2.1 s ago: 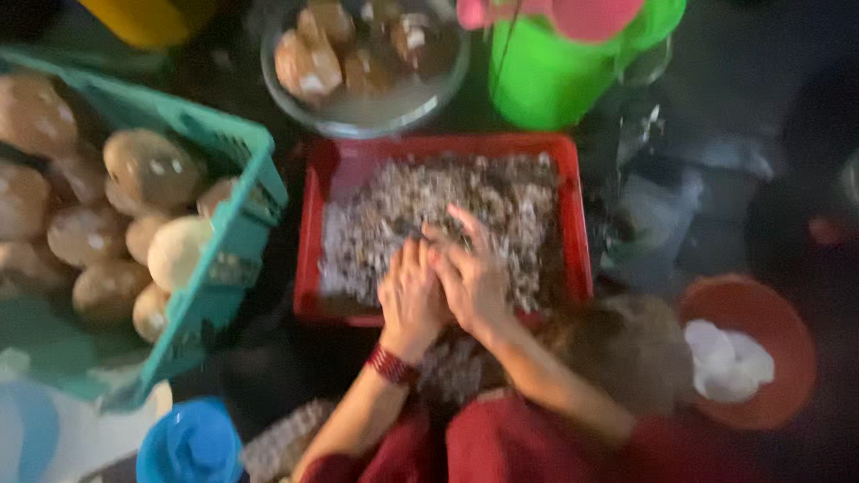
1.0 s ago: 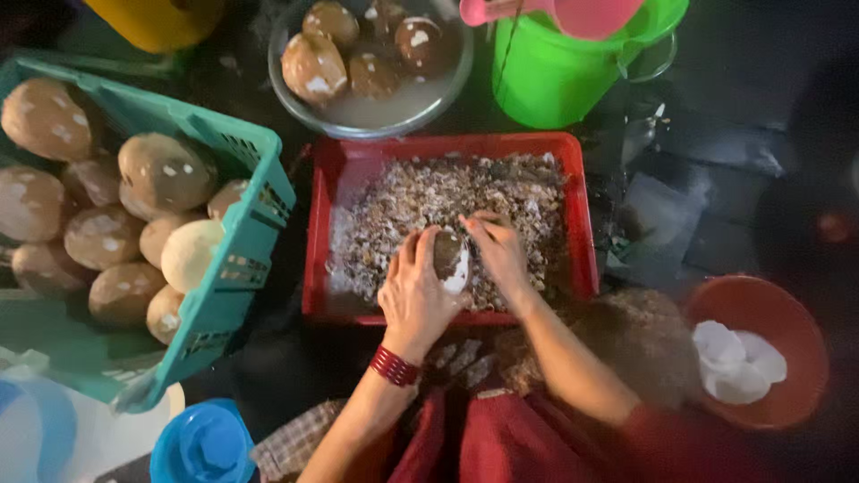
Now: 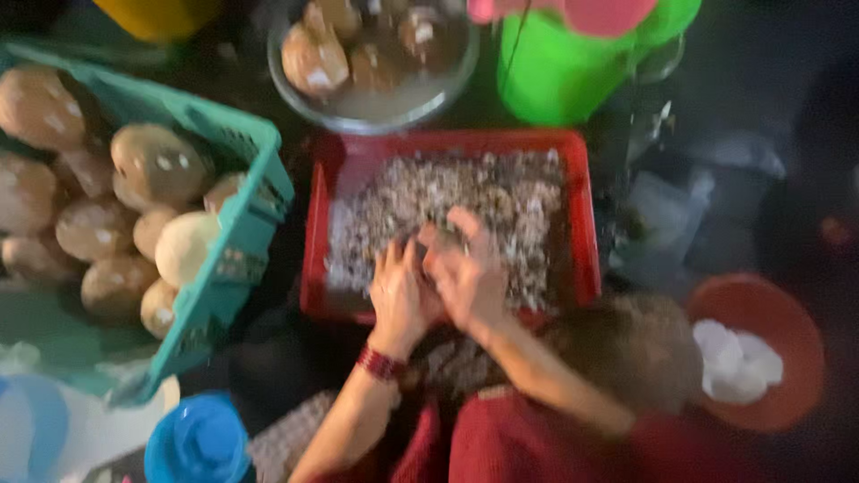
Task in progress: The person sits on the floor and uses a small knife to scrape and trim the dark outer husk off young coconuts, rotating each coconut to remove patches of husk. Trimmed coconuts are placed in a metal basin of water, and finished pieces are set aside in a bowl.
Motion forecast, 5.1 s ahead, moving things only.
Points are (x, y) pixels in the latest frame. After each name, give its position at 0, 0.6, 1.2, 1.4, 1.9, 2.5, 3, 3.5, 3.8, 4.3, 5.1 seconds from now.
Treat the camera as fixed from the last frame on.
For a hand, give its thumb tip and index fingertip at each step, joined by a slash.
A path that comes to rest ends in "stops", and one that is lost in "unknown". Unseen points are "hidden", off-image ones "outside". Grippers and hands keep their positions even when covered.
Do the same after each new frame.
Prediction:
small dark-handled peeling knife: (432, 239) (421, 255) (462, 233) (444, 225) (458, 233) (458, 233) (467, 228) (424, 249) (408, 245) (412, 244) (440, 221)
left hand: (453, 268)/(421, 223) (443, 261)/(427, 211) (455, 294)/(425, 231) (462, 309)/(432, 237) (460, 306)/(426, 232) (451, 289)/(425, 242) (464, 294)/(410, 216) (454, 280)/(422, 221) (442, 258)/(438, 225) (457, 265)/(427, 211) (455, 296)/(419, 221)
right hand: (444, 239)/(442, 223) (443, 253)/(441, 237) (449, 239)/(451, 231) (447, 247)/(459, 233) (470, 239)/(461, 235) (450, 238)/(451, 232) (462, 230)/(454, 231) (442, 251)/(439, 237) (444, 245)/(443, 240) (445, 242)/(446, 233) (436, 228)/(433, 229)

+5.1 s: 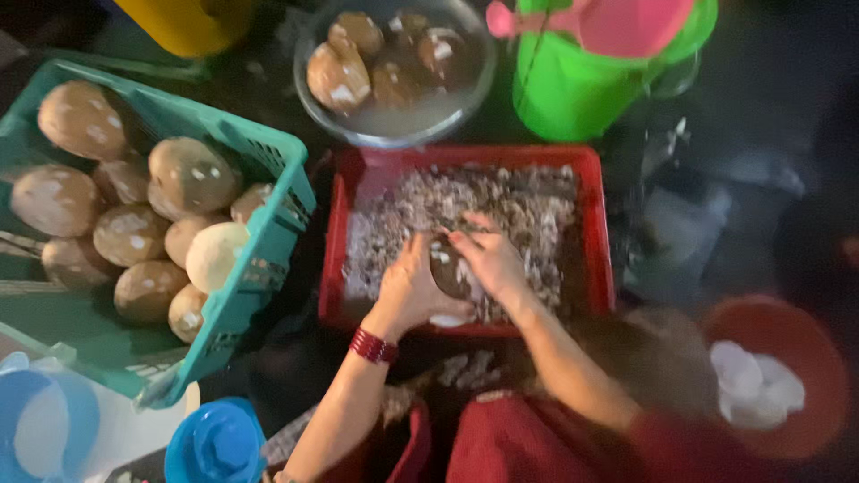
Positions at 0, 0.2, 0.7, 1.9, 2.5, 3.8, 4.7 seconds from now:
small dark-handled peeling knife: (455, 232) (479, 254) (451, 240) (479, 263) (456, 236) (477, 248) (431, 232)
left hand: (469, 306)/(434, 231) (464, 308)/(451, 229) (476, 302)/(436, 230) (464, 278)/(420, 214) (466, 290)/(442, 233) (477, 308)/(444, 236) (474, 292)/(444, 237)
right hand: (450, 239)/(448, 239) (470, 236)/(452, 239) (465, 238)/(459, 238) (480, 244)/(469, 239) (460, 247)/(453, 246) (474, 235)/(456, 233) (454, 245)/(453, 229)

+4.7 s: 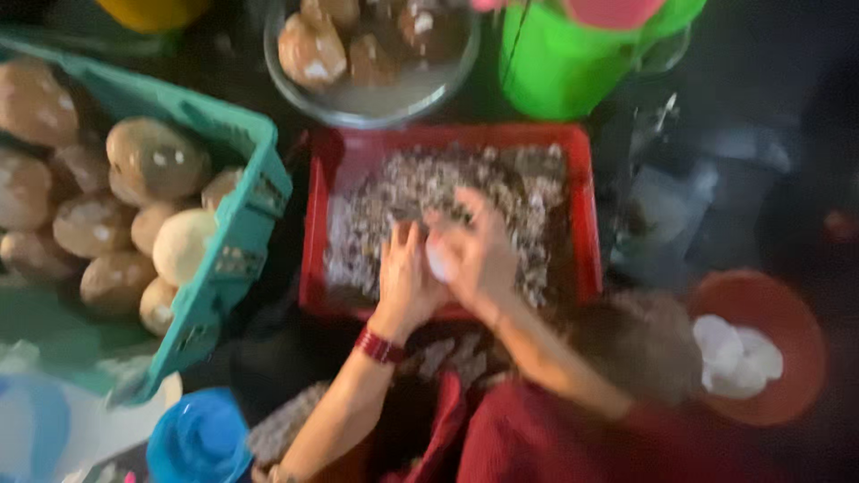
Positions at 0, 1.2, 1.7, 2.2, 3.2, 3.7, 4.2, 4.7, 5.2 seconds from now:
small dark-handled peeling knife: (416, 219) (456, 217) (456, 212) (460, 217) (450, 195) (462, 218) (418, 238) (476, 210) (478, 212)
left hand: (461, 278)/(429, 223) (462, 293)/(439, 225) (466, 288)/(439, 223) (453, 276)/(413, 222) (460, 298)/(436, 223) (467, 285)/(447, 225) (467, 259)/(451, 212) (455, 278)/(430, 218) (453, 280)/(421, 214)
right hand: (440, 232)/(438, 215) (454, 228)/(450, 233) (453, 234)/(452, 225) (469, 224)/(454, 210) (448, 226)/(449, 218) (465, 217)/(451, 207) (446, 241)/(447, 225) (460, 230)/(461, 220) (470, 223)/(465, 220)

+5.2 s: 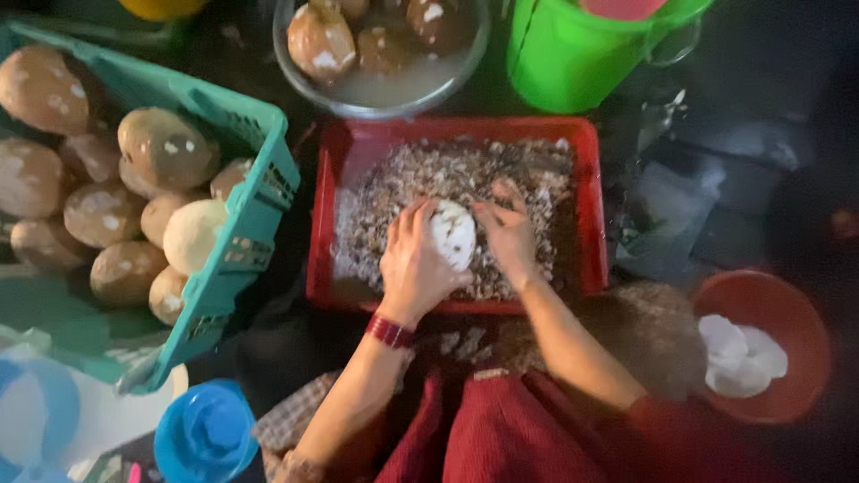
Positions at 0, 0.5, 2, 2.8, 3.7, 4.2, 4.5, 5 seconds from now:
partly peeled coconut: (447, 236) (425, 237) (462, 252) (457, 244) (447, 247) (441, 244) (445, 242) (444, 249)
small dark-handled peeling knife: (485, 204) (467, 238) (477, 210) (478, 196) (479, 221) (468, 209) (462, 203) (422, 216)
left hand: (459, 272)/(428, 205) (449, 272)/(407, 206) (467, 283)/(465, 215) (472, 277)/(455, 212) (466, 288)/(434, 216) (465, 274)/(430, 215) (464, 270)/(430, 213) (472, 257)/(457, 210)
right hand: (476, 215)/(471, 212) (477, 222)/(462, 221) (464, 213)/(451, 210) (466, 212)/(459, 209) (480, 216)/(465, 212) (460, 224)/(455, 213) (459, 215)/(448, 211) (456, 222)/(456, 209)

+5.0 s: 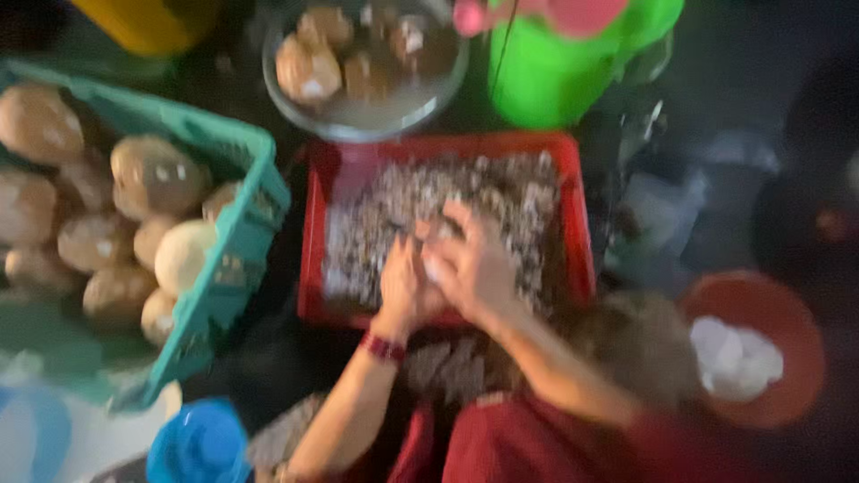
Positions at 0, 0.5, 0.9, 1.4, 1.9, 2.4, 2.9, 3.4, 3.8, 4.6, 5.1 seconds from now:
partly peeled coconut: (434, 264) (434, 252) (435, 268) (450, 264) (445, 268) (454, 264) (433, 262) (444, 263) (445, 263) (446, 272) (449, 269)
small dark-handled peeling knife: (411, 232) (440, 232) (413, 246) (471, 224) (457, 232) (450, 206) (470, 228) (462, 226) (463, 223) (440, 228) (467, 227)
left hand: (462, 271)/(445, 226) (462, 278)/(434, 217) (467, 269)/(455, 223) (468, 302)/(437, 230) (465, 290)/(436, 229) (462, 293)/(443, 232) (459, 299)/(413, 225) (465, 294)/(434, 233) (466, 299)/(433, 233) (474, 300)/(433, 228) (466, 282)/(440, 230)
right hand: (445, 237)/(444, 225) (448, 236)/(447, 233) (456, 240)/(456, 225) (468, 233)/(464, 225) (459, 244)/(453, 223) (459, 235)/(459, 228) (474, 223)/(455, 218) (466, 230)/(454, 229) (461, 232)/(449, 227) (460, 241)/(459, 229) (466, 231)/(460, 229)

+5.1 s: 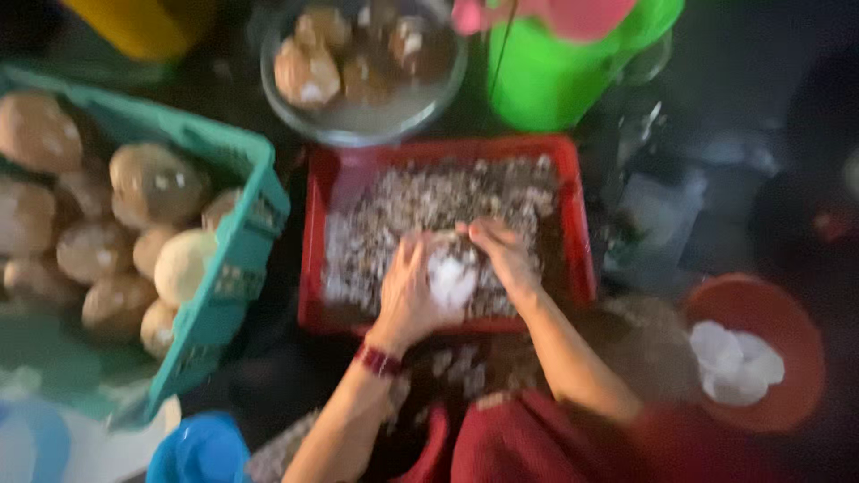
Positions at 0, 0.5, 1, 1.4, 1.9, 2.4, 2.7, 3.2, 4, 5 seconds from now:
small dark-handled peeling knife: (468, 231) (460, 230) (471, 236) (480, 229) (460, 223) (469, 226) (444, 232) (479, 236) (453, 223) (462, 200)
left hand: (468, 286)/(442, 235) (464, 308)/(443, 246) (456, 305)/(436, 244) (464, 292)/(452, 244) (457, 285)/(442, 241) (461, 295)/(427, 239) (465, 301)/(437, 244) (454, 313)/(427, 246) (465, 294)/(441, 232) (461, 304)/(444, 242)

